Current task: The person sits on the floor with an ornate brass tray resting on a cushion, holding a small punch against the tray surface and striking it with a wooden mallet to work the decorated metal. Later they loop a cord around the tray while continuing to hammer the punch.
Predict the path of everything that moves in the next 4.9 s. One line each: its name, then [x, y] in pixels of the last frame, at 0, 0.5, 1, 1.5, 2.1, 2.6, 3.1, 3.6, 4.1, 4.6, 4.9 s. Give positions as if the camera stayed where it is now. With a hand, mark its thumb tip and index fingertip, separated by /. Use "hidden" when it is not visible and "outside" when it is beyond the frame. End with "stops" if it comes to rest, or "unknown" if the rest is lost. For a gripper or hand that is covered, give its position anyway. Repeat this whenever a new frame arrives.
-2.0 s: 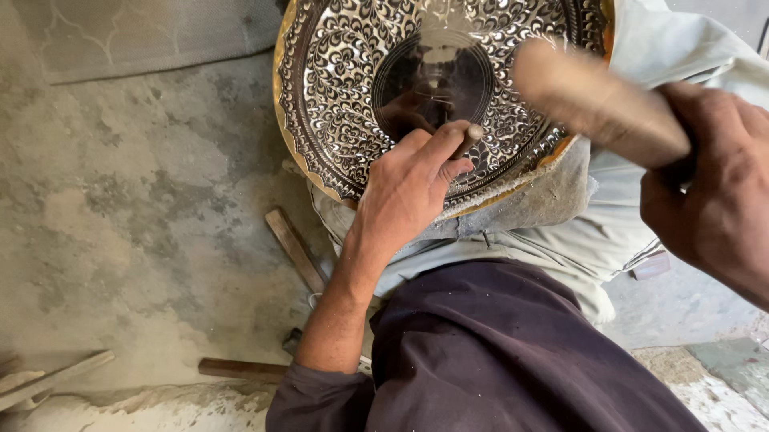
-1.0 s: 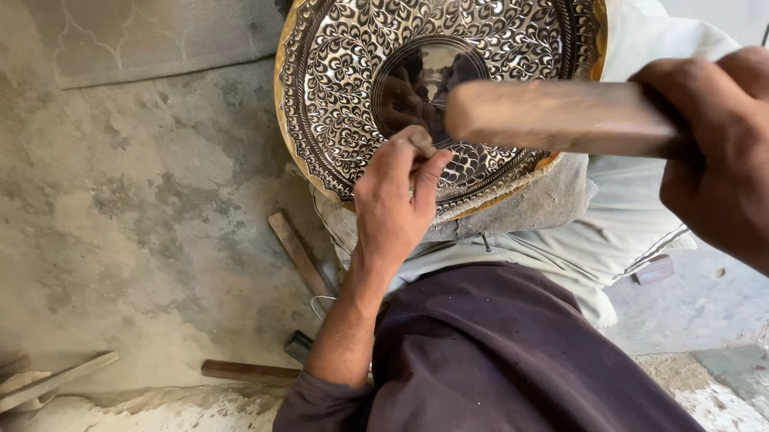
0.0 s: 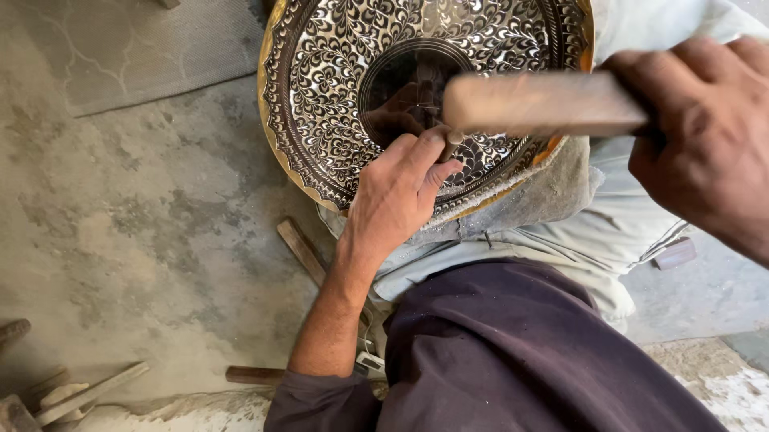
wooden mallet: [589, 103] [644, 75] [581, 104] [577, 147] [598, 156] [516, 72] [514, 144] [541, 124] [512, 154] [531, 139] [565, 120]
small punch: [449, 145] [448, 146] [442, 146] [430, 150] [386, 158] [379, 147] [388, 148] [400, 144] [402, 147] [412, 142] [415, 143]
left hand: [463, 167]/[450, 132] [458, 166]/[452, 129] [451, 167]/[446, 128] [442, 161]/[437, 130] [403, 163]/[380, 142] [406, 155]/[386, 148] [403, 159]/[388, 149] [410, 158]/[406, 130] [409, 158]/[406, 132] [409, 159]/[412, 130] [410, 160]/[417, 133]
right hand: [635, 118]/[612, 71] [617, 130]/[621, 73] [605, 142]/[617, 76] [612, 161]/[595, 108] [557, 205]/[599, 167] [544, 151]/[579, 44] [550, 168]/[543, 112] [534, 197]/[570, 141] [530, 186]/[552, 149] [556, 179]/[567, 127] [565, 180]/[579, 126]

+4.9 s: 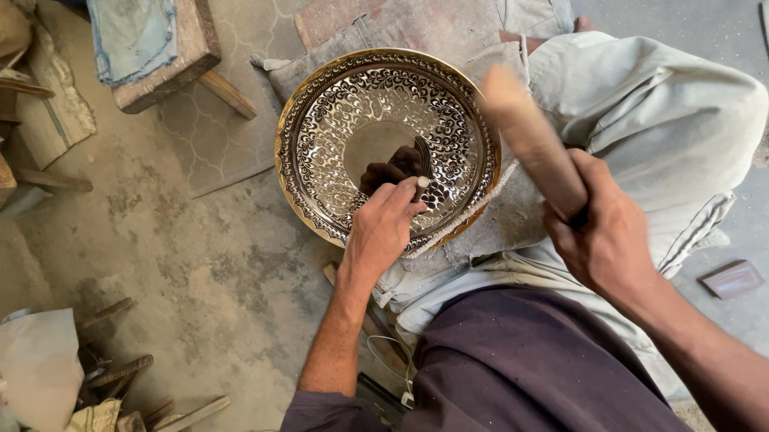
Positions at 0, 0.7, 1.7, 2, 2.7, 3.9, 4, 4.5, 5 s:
wooden mallet: [544, 156] [552, 175] [546, 208] [566, 154] [548, 157] [543, 187] [545, 218] [546, 185] [543, 224]
small punch: [419, 190] [425, 189] [437, 188] [403, 184] [414, 185] [429, 189] [426, 191] [431, 193] [433, 195]
left hand: [418, 204]/[419, 181] [416, 204]/[422, 182] [422, 203]/[432, 181] [419, 194]/[405, 180] [418, 197]/[413, 176] [414, 204]/[427, 182] [415, 204]/[427, 183] [411, 206]/[430, 185] [408, 206]/[434, 186]
right hand: [557, 209]/[558, 160] [571, 210]/[574, 167] [583, 235]/[584, 187] [591, 210]/[613, 162] [575, 209]/[576, 132] [550, 241]/[544, 172] [553, 239]/[534, 178] [547, 249]/[544, 177] [553, 247]/[542, 190]

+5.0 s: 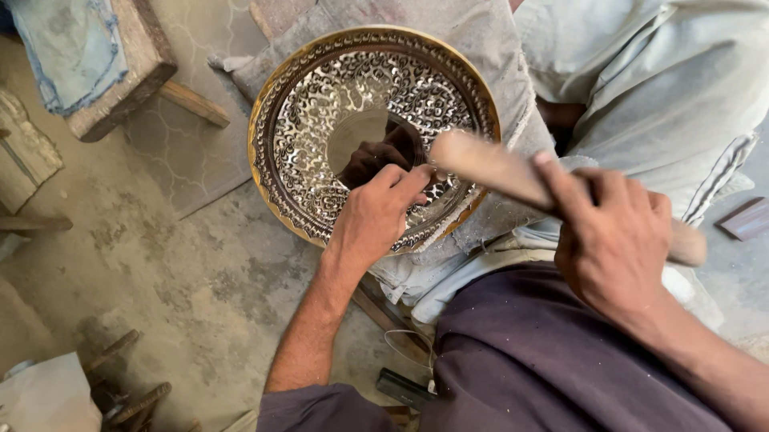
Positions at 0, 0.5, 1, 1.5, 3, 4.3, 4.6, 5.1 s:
wooden mallet: [555, 192] [556, 179] [640, 108] [572, 136] [551, 188] [564, 185] [638, 141] [602, 138]
small punch: [433, 179] [451, 171] [423, 162] [422, 165] [439, 175] [456, 173] [429, 166] [435, 169]
left hand: [407, 195]/[433, 169] [409, 191]/[440, 167] [422, 181]/[418, 151] [423, 181]/[418, 153] [409, 193]/[435, 168] [419, 187]/[444, 168] [416, 186]/[425, 155] [420, 188]/[429, 156]
right hand: [568, 214]/[551, 156] [579, 216]/[596, 150] [597, 166]/[598, 108] [608, 194]/[609, 121] [573, 218]/[569, 158] [618, 212]/[595, 157] [581, 194]/[583, 144] [587, 190]/[604, 132]

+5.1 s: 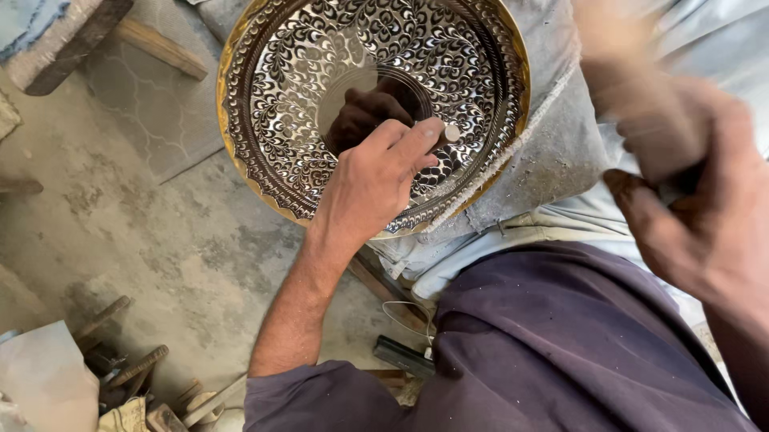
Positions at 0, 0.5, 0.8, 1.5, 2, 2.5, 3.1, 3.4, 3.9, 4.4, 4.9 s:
wooden mallet: [649, 108] [655, 121] [568, 149] [621, 128] [567, 155] [711, 164] [742, 55] [740, 31] [738, 55] [650, 33] [510, 15]
small punch: [445, 138] [444, 145] [443, 145] [441, 148] [444, 146] [431, 135] [356, 248] [349, 277] [352, 238] [385, 220] [396, 220]
ornate brass tray: [374, 106] [374, 106] [374, 106] [374, 106] [374, 106] [374, 106] [374, 106] [374, 106] [396, 112] [425, 91] [431, 88]
left hand: [426, 159]/[438, 124] [421, 163]/[438, 130] [413, 163]/[438, 131] [404, 163]/[437, 133] [407, 163]/[438, 132] [403, 155]/[429, 121] [375, 241]/[348, 234] [371, 268]/[342, 269] [366, 232]/[349, 232] [404, 214]/[386, 211] [418, 218]/[402, 213]
right hand: [621, 168]/[653, 100] [593, 187]/[634, 126] [591, 194]/[635, 130] [583, 191]/[634, 134] [586, 207]/[635, 140] [622, 168]/[676, 117] [687, 103]/[725, 71] [695, 85]/[737, 48] [683, 111]/[723, 89] [690, 52]/[729, 13] [450, 131]/[433, 69]

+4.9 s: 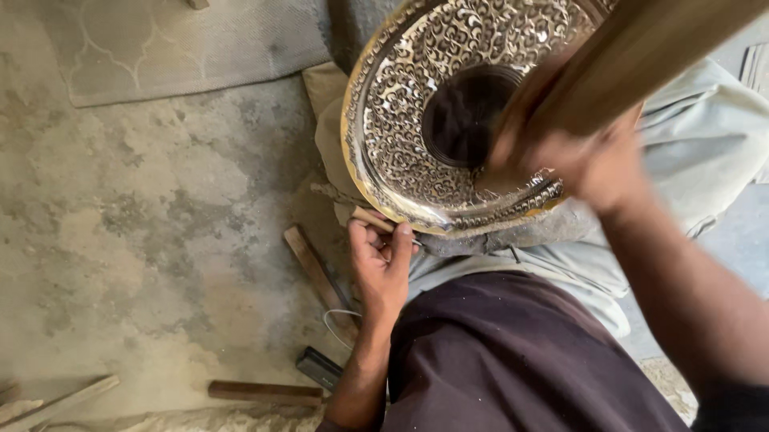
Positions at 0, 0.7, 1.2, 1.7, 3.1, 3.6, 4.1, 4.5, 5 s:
wooden mallet: [619, 72] [605, 106] [604, 124] [672, 140] [609, 150] [636, 133] [592, 177] [615, 134] [607, 127]
small punch: [381, 224] [391, 224] [383, 226] [331, 241] [467, 180] [466, 181] [458, 181] [424, 179] [432, 189]
left hand: [405, 228]/[388, 219] [414, 234]/[399, 227] [408, 236]/[393, 221] [362, 239]/[336, 228] [476, 192]/[474, 167] [475, 193]/[473, 164] [471, 192]/[467, 167] [452, 181]/[436, 180] [455, 181]/[438, 186]
right hand: [521, 150]/[526, 92] [546, 135]/[567, 90] [547, 131]/[584, 97] [681, 124]/[712, 108] [643, 169]/[645, 109] [638, 176]/[642, 129] [637, 193]/[619, 143] [653, 150]/[633, 92] [586, 138]/[535, 78]

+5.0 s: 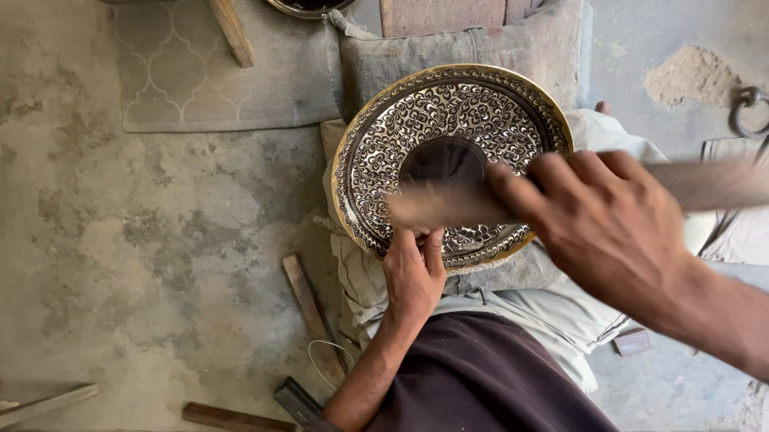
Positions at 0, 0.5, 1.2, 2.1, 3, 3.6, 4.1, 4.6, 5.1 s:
wooden mallet: [565, 196] [563, 196] [578, 205] [624, 209] [592, 211] [602, 223] [591, 248] [596, 219] [566, 212]
small punch: [419, 234] [421, 231] [423, 226] [457, 214] [466, 217] [470, 222] [466, 222] [437, 215] [439, 229]
left hand: [440, 229]/[425, 232] [440, 229]/[426, 226] [440, 228]/[427, 229] [465, 230]/[464, 205] [469, 237]/[467, 209] [469, 240]/[474, 210] [466, 241]/[469, 211] [455, 228]/[445, 212] [455, 233]/[444, 220]
right hand: [550, 203]/[506, 149] [545, 199]/[510, 166] [542, 206]/[516, 167] [629, 219]/[578, 176] [616, 231]/[598, 178] [628, 262]/[612, 214] [618, 266]/[613, 223] [624, 243]/[623, 203] [585, 222]/[568, 172]

